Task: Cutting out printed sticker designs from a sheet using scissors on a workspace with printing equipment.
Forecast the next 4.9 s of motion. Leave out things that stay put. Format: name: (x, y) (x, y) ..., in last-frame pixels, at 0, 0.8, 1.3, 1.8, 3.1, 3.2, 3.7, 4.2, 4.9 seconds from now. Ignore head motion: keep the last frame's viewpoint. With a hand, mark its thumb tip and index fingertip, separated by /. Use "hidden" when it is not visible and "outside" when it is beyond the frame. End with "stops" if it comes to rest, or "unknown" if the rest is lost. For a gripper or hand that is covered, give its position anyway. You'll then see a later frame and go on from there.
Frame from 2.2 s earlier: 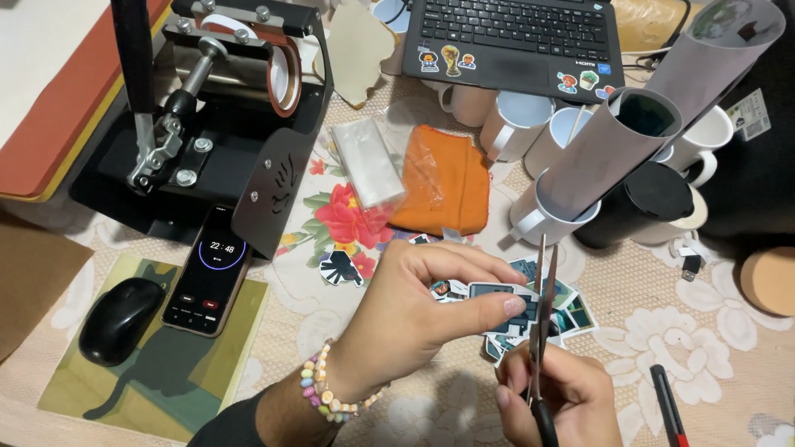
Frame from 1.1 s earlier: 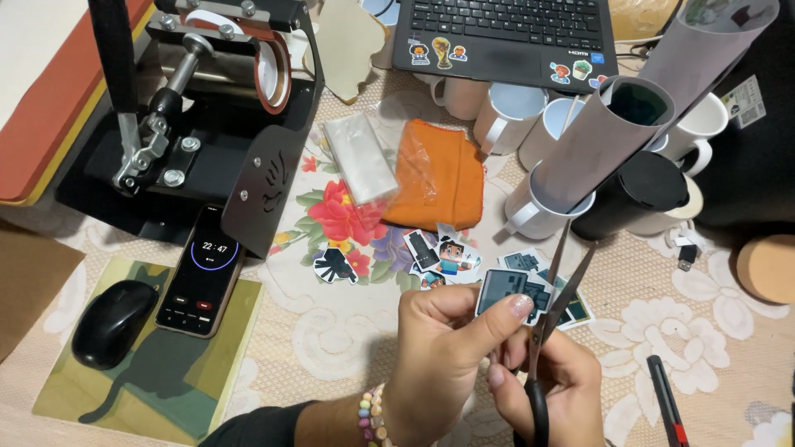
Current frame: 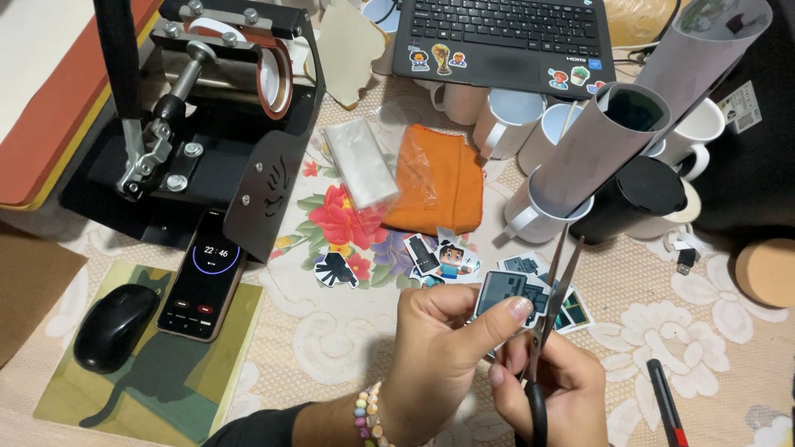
black-handled scissors: (540, 337) (556, 346) (554, 347) (549, 357) (527, 361) (526, 361) (533, 360) (549, 360) (557, 349)
dark teal character sticker: (512, 299) (528, 317) (528, 320) (508, 323) (494, 339) (494, 338) (500, 337) (512, 332) (527, 338)
left hand: (530, 304)/(507, 361) (542, 323)/(527, 369) (546, 326)/(526, 368) (522, 339)/(525, 327) (501, 341)/(494, 337) (499, 341)/(493, 337) (502, 339)/(498, 332) (515, 329)/(518, 319) (528, 337)/(530, 325)
right hand: (490, 367)/(518, 382) (506, 374)/(531, 384) (503, 374)/(532, 385) (505, 390)/(538, 403) (509, 421)/(548, 421) (509, 423)/(547, 419) (516, 413)/(550, 417) (518, 411)/(551, 408) (516, 387)/(534, 387)

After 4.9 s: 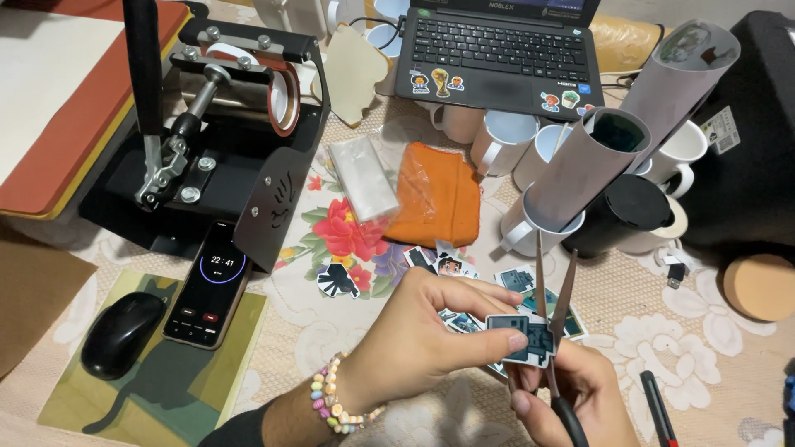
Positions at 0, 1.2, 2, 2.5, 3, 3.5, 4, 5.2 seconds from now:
black-handled scissors: (550, 354) (526, 355) (521, 362) (523, 365) (526, 365) (540, 362) (543, 363) (534, 361)
dark teal character sticker: (520, 340) (488, 315) (486, 327) (489, 332) (493, 335) (512, 341) (522, 356) (498, 330)
left hand: (521, 340)/(523, 329) (500, 310)/(498, 301) (499, 319)/(498, 311) (503, 324)/(502, 321) (506, 326)/(505, 329) (517, 341)/(513, 333) (531, 368)/(520, 358) (508, 327)/(497, 323)
right hand: (512, 390)/(529, 391) (492, 401)/(527, 413) (488, 403)/(521, 406) (489, 403)/(524, 405) (491, 403)/(523, 407) (504, 399)/(524, 402) (502, 398)/(520, 403) (494, 398)/(530, 407)

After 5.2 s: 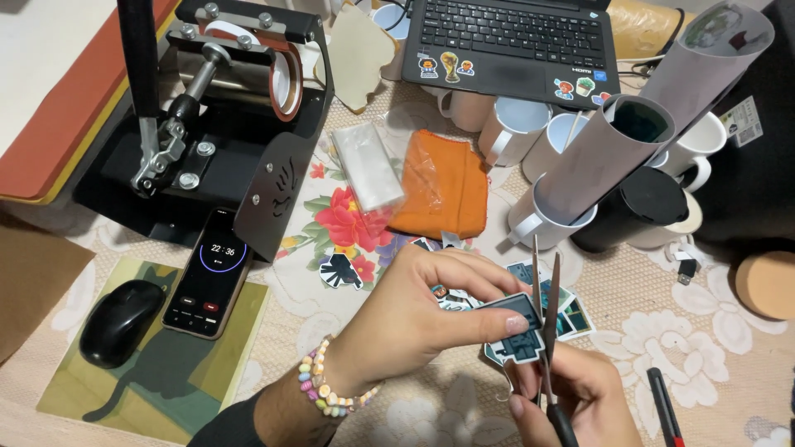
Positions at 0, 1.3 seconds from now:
black-handled scissors: (545, 358) (581, 364)
dark teal character sticker: (512, 328) (506, 312)
left hand: (523, 325)/(511, 320) (520, 307)/(512, 308)
right hand: (503, 395)/(539, 404) (520, 408)/(562, 422)

